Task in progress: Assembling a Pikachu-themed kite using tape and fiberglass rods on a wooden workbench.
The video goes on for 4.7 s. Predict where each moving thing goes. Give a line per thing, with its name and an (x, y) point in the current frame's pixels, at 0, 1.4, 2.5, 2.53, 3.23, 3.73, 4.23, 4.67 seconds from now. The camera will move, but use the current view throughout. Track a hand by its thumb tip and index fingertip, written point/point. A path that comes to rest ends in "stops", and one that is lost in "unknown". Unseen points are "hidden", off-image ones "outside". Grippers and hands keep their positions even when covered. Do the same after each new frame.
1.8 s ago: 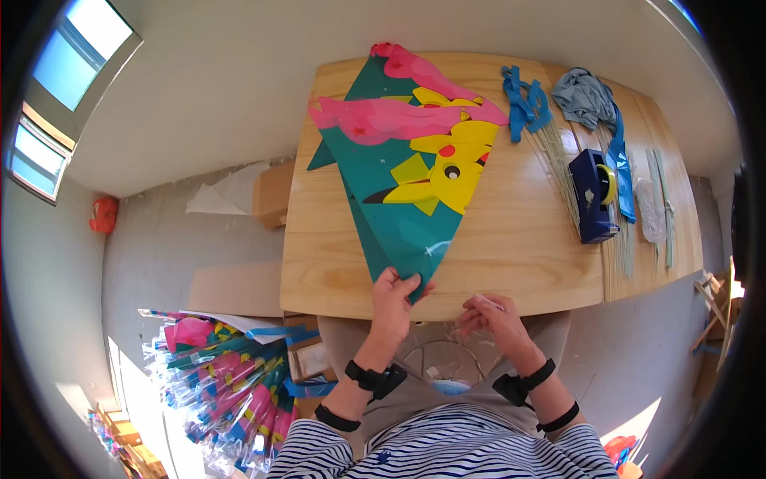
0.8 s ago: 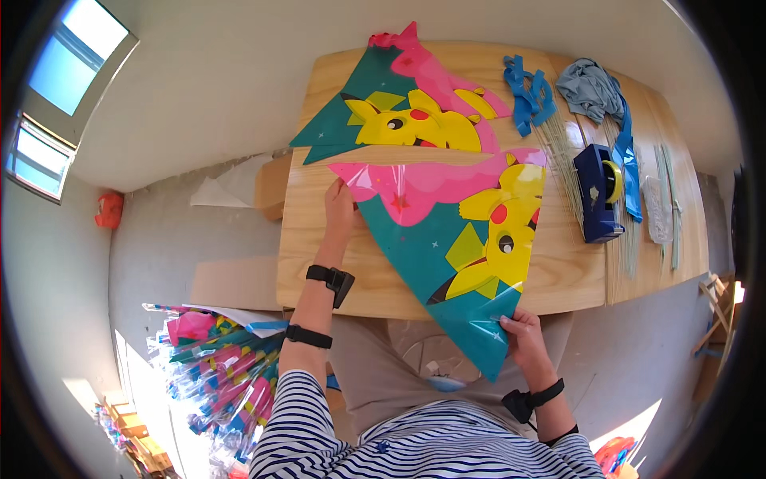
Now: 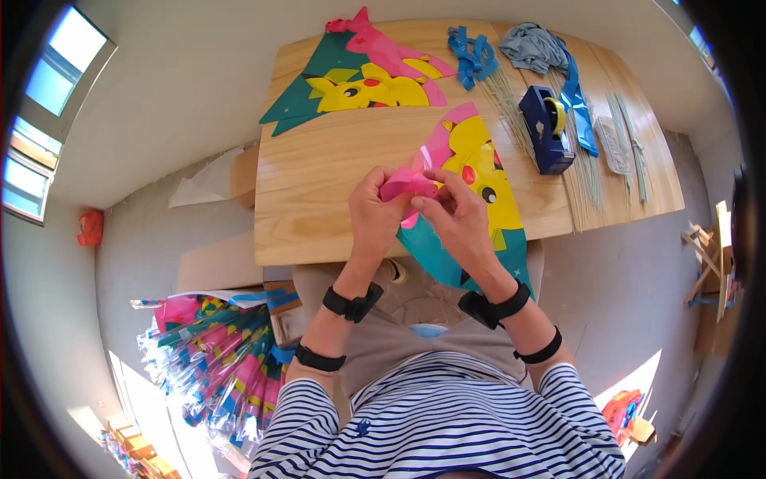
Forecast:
Pikachu kite sheet: (469, 198) (408, 201) (415, 214) (415, 214) (410, 202) (410, 184) (391, 198) (396, 194)
left hand: (413, 188)/(405, 180) (320, 188)/(313, 179) (450, 298)/(454, 289) (451, 297)/(454, 289) (365, 205)/(334, 189) (371, 183)/(344, 153) (319, 203)/(297, 194) (301, 191)/(296, 191)
right hand: (425, 202)/(431, 189) (580, 261)/(581, 255) (483, 291)/(478, 284) (479, 293)/(474, 285) (473, 209)/(480, 181) (467, 247)/(480, 216) (472, 256)/(477, 222) (468, 257)/(476, 222)

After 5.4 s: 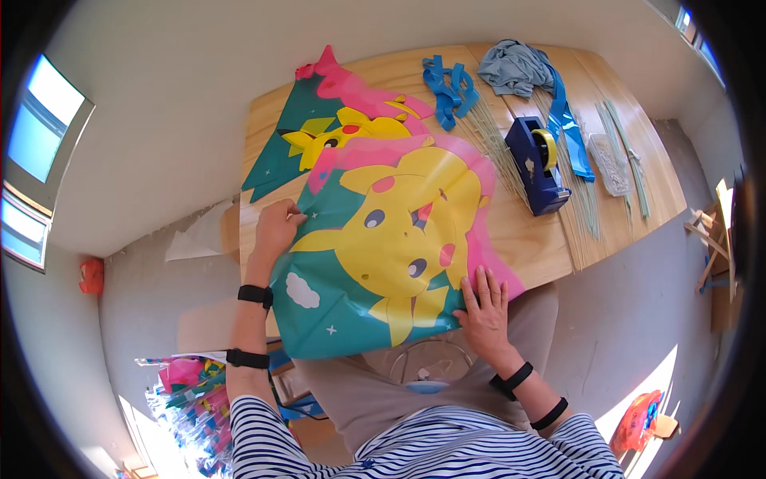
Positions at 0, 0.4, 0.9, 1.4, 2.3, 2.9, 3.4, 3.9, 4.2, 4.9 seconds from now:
Pikachu kite sheet: (389, 239) (383, 244) (369, 209) (376, 214) (403, 271) (402, 274) (401, 277) (401, 277) (398, 280) (406, 281)
left hand: (303, 219)/(297, 209) (300, 206)/(289, 201) (283, 122)/(275, 106) (388, 305)/(373, 264) (379, 323)/(372, 296) (397, 332)/(386, 298) (392, 333)/(380, 299) (376, 340)/(361, 305) (333, 343)/(308, 313) (372, 331)/(370, 308)
right hand: (458, 315)/(467, 280) (462, 316)/(468, 281) (448, 305)/(464, 270) (444, 305)/(463, 274) (425, 318)/(430, 287) (398, 322)/(398, 289) (396, 329)/(394, 295) (393, 327)/(391, 293) (394, 326)/(391, 292) (384, 332)/(385, 299)

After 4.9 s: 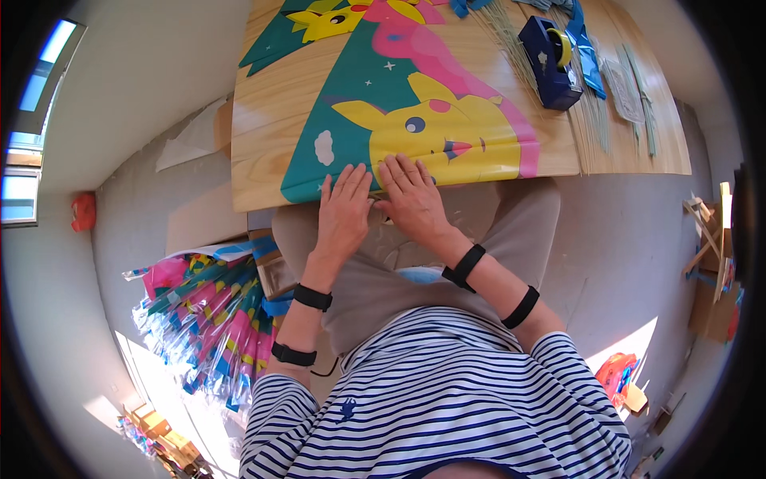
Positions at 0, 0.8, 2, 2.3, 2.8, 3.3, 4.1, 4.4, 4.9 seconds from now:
thin fiberglass rod: hidden hidden hidden hidden hidden (589, 117) (413, 184) (398, 163) (402, 163)
left hand: (368, 202)/(368, 175) (361, 202)/(359, 176) (340, 204)/(332, 180) (290, 205)/(275, 187) (356, 207)/(342, 178) (355, 210)/(339, 180) (349, 199)/(342, 180) (349, 185)/(348, 172) (374, 168)/(373, 166)
right hand: (380, 205)/(384, 166) (380, 210)/(391, 169) (423, 198)/(431, 160) (421, 199)/(430, 161) (468, 191)/(485, 158) (578, 148)/(580, 147) (528, 157)/(529, 154) (460, 166)/(456, 161) (461, 164)/(457, 158)

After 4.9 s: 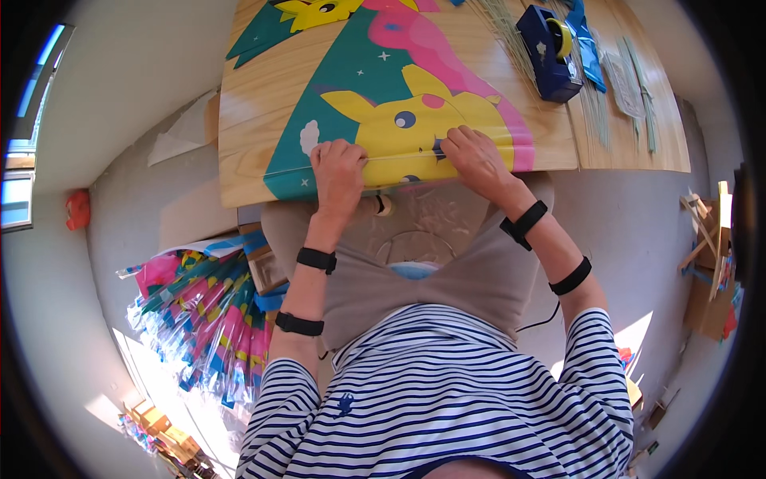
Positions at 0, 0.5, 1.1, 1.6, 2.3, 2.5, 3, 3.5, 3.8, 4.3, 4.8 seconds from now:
right hand: (455, 156)/(451, 150) (493, 150)/(496, 148) (490, 148)/(493, 146) (491, 149)/(493, 144) (482, 148)/(479, 145) (484, 147)/(482, 143) (491, 143)/(493, 141) (510, 141)/(508, 139) (561, 142)/(563, 143) (559, 148)/(560, 149) (563, 157)/(564, 159)

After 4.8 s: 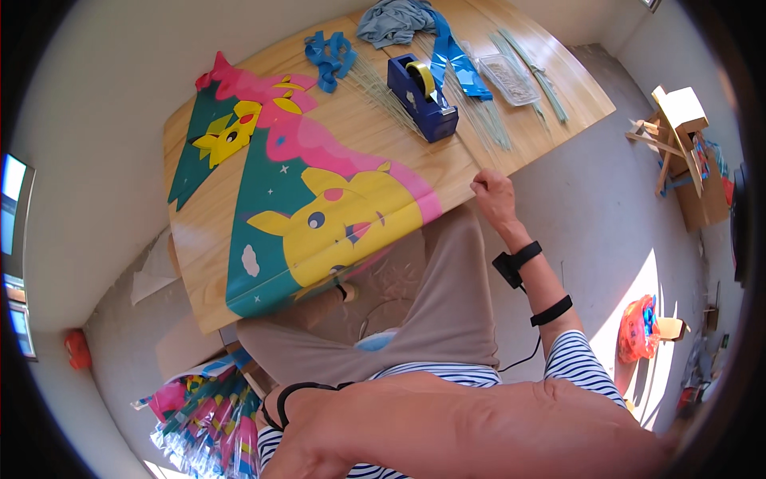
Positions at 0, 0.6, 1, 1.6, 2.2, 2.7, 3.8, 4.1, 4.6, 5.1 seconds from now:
thin fiberglass rod: hidden hidden hidden hidden (475, 118) (477, 122) (415, 192) (410, 190) (355, 206) (328, 238)
left hand: outside/(632, 422) (533, 470)/(616, 431) outside/(598, 422) (338, 301)/(334, 287) (347, 303)/(345, 290) (370, 292)/(368, 277) (424, 198)/(427, 192) (402, 194)/(403, 191) (355, 205)/(356, 207) (329, 239)/(328, 240)
right hand: (475, 183)/(478, 183) (476, 187)/(477, 186) (478, 185)/(480, 185) (475, 148)/(477, 145) (497, 171)/(501, 170) (501, 172)/(504, 173) (473, 304)/(475, 308) (472, 306)/(475, 308) (498, 228)/(493, 217) (461, 119)/(456, 113)

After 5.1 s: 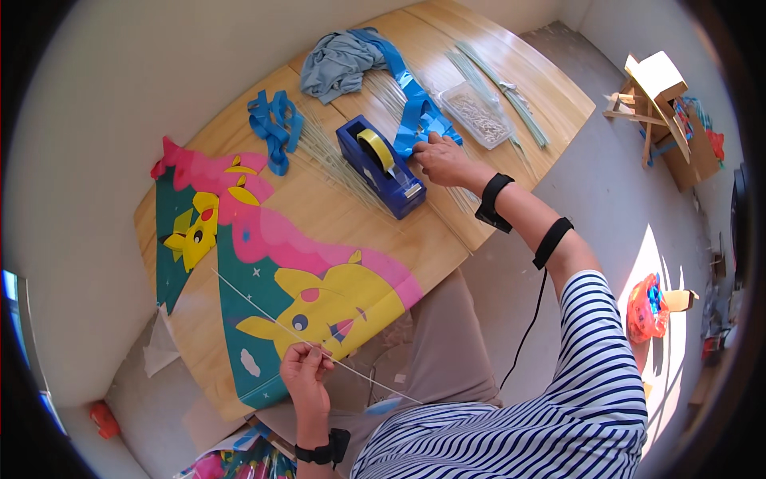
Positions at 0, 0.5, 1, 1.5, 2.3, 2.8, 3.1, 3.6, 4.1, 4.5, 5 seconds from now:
thin fiberglass rod: (314, 347) (306, 348) (328, 320) (366, 304) (408, 229) (456, 281) (462, 274) (406, 213) (409, 240) (449, 262) (388, 205)
long shiny blue plastic ribbon: (415, 110) (400, 75) (400, 83) stops
strip of clear tape: hidden hidden (411, 187) (405, 181) (474, 238) (494, 280) (496, 283) (492, 280) (485, 270) (484, 280) (489, 276)
left hand: (314, 348)/(313, 349) (312, 351)/(310, 351) (338, 328)/(337, 328) (378, 314)/(380, 314) (405, 223)/(404, 220) (446, 270)/(448, 269) (454, 262)/(452, 261) (391, 198)/(393, 195) (403, 229)/(405, 226) (442, 250)/(441, 248) (375, 190)/(374, 186)
right hand: (429, 171)/(423, 164) (424, 106)/(425, 95) (421, 179)/(424, 185) (405, 177)/(409, 178) (520, 276)/(521, 281) (544, 335)/(545, 340) (537, 341)/(538, 344) (543, 339)/(545, 342) (535, 327)/(536, 332) (527, 330)/(528, 335) (549, 343)/(551, 346)

